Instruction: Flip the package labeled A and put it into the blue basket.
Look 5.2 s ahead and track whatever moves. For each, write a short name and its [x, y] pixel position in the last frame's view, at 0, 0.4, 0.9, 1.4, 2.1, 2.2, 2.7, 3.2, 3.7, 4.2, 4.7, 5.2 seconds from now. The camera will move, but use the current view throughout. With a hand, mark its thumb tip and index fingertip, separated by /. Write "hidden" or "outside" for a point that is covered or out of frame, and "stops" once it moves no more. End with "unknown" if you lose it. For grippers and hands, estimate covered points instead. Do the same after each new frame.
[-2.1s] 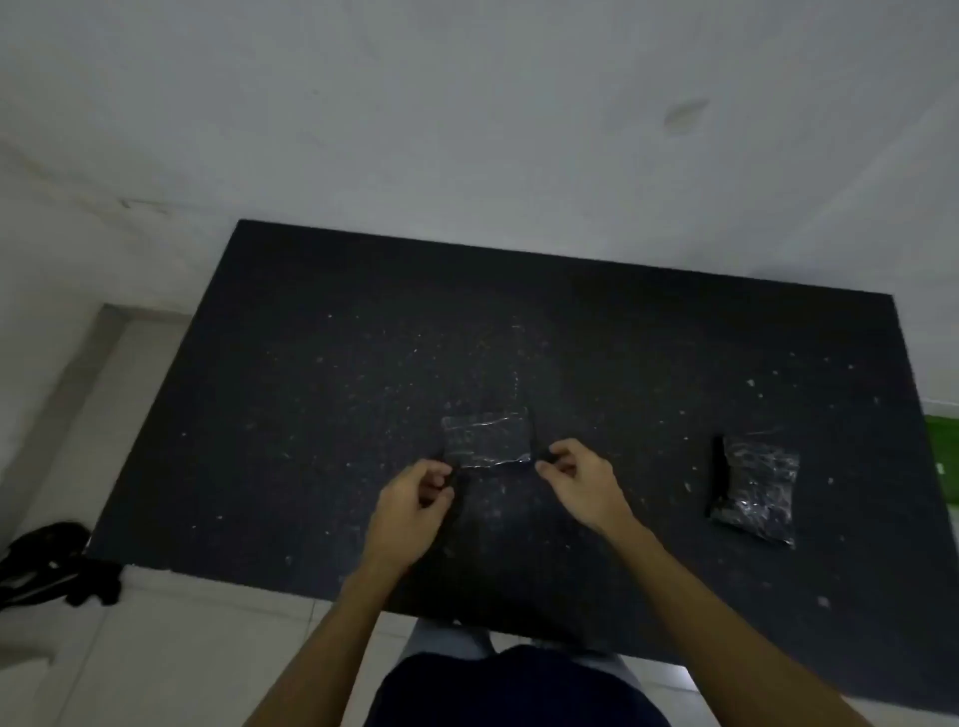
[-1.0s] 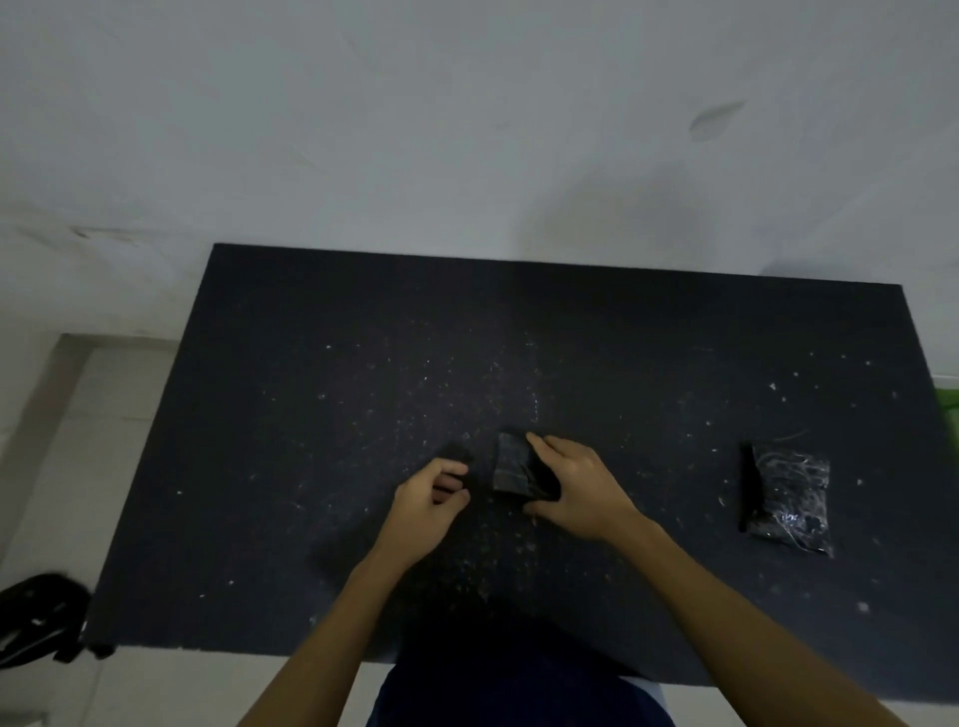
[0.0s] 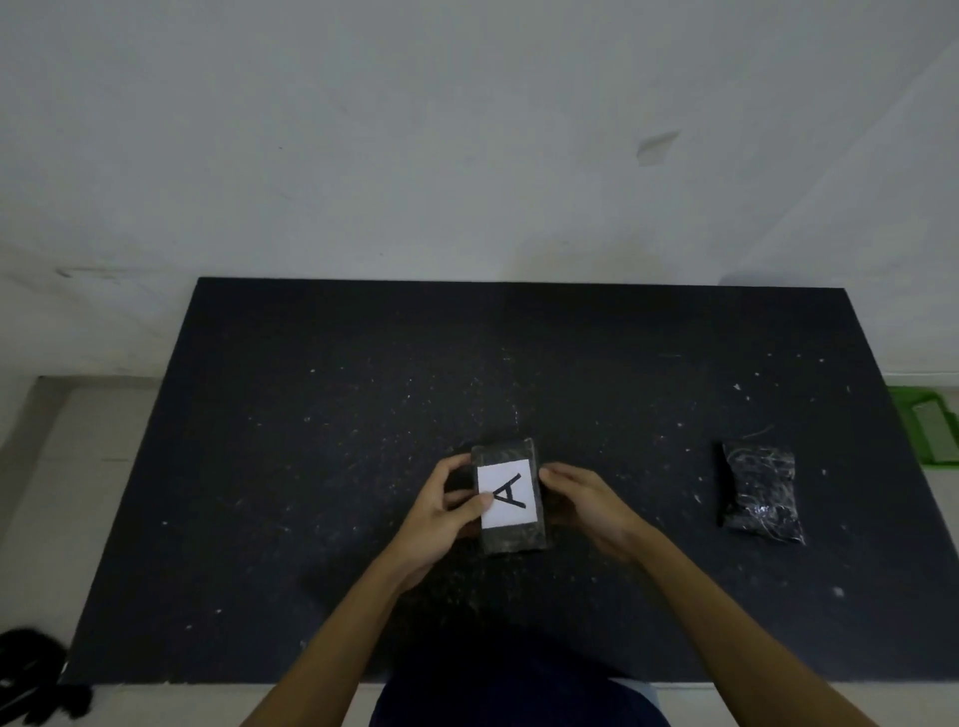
black package labeled A: [508, 496] [505, 531] [514, 495] [563, 508] [949, 645] outside outside outside outside [819, 439] [766, 447] [759, 452]
left hand: [492, 499]/[479, 460] [496, 512]/[512, 474] [483, 496]/[478, 475] [532, 500]/[529, 480] [922, 630]/[908, 605] outside outside outside outside [807, 434]/[808, 430] [753, 443]/[752, 443] [751, 451]/[742, 447]
right hand: [542, 470]/[520, 472] [516, 495]/[506, 475] [546, 479]/[540, 466] [604, 496]/[587, 491] outside outside outside outside outside [828, 436]/[824, 431] [780, 440]/[775, 443] [775, 446]/[773, 442]

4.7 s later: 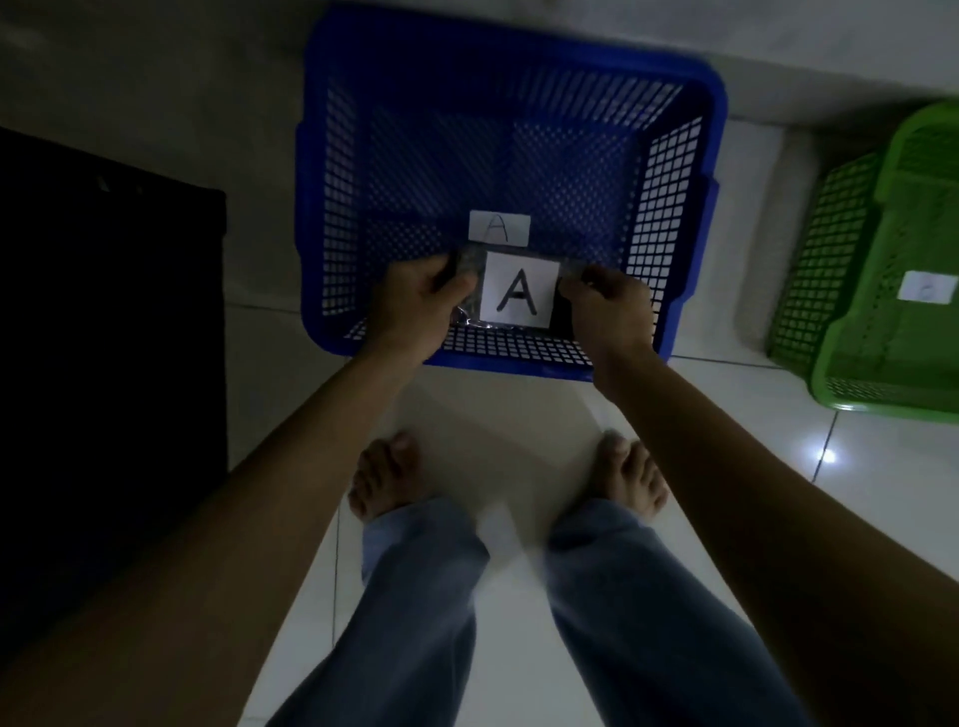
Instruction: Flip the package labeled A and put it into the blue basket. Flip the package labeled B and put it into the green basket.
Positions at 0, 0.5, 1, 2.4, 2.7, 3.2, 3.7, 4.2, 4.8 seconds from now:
left hand: [466, 276]/[475, 273] [462, 299]/[451, 280] [445, 363]/[458, 330] unknown
right hand: [571, 273]/[562, 279] [561, 287]/[570, 271] [653, 353]/[635, 350] unknown

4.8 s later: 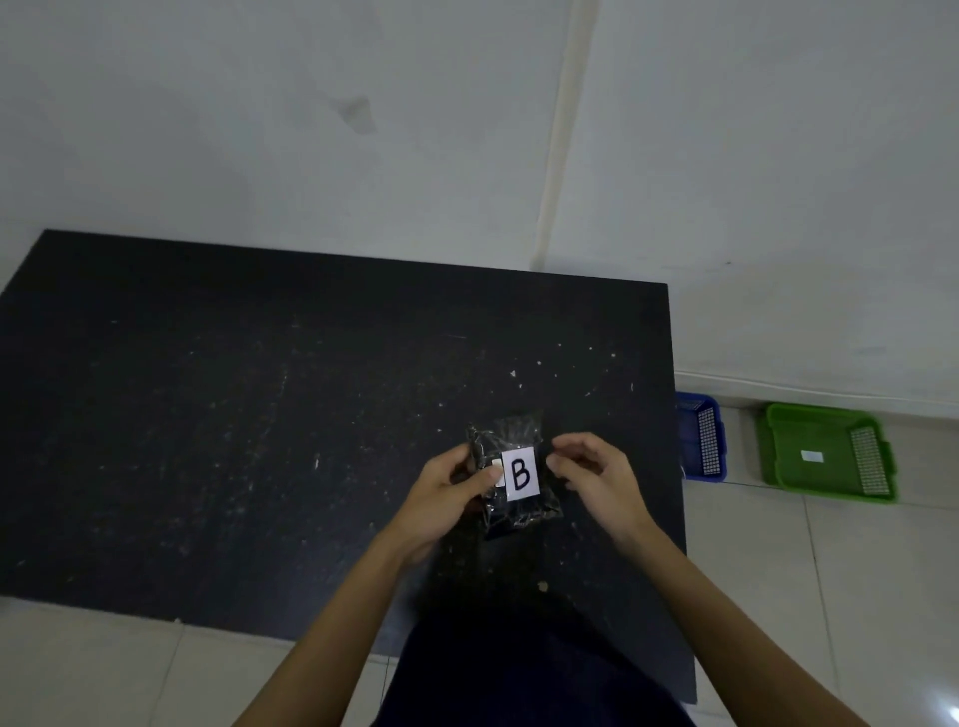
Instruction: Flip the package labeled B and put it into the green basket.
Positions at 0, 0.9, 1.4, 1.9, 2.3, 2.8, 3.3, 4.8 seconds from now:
black pouch labeled B: [514, 474] [710, 563] outside outside outside outside [830, 470] [853, 471]
left hand: [497, 471]/[504, 458] [625, 544]/[633, 524] outside outside outside outside [822, 468]/[824, 462] [843, 469]/[830, 464]
right hand: [550, 461]/[549, 447] [736, 567]/[725, 541] outside outside outside outside [840, 466]/[835, 463] [883, 462]/[880, 456]

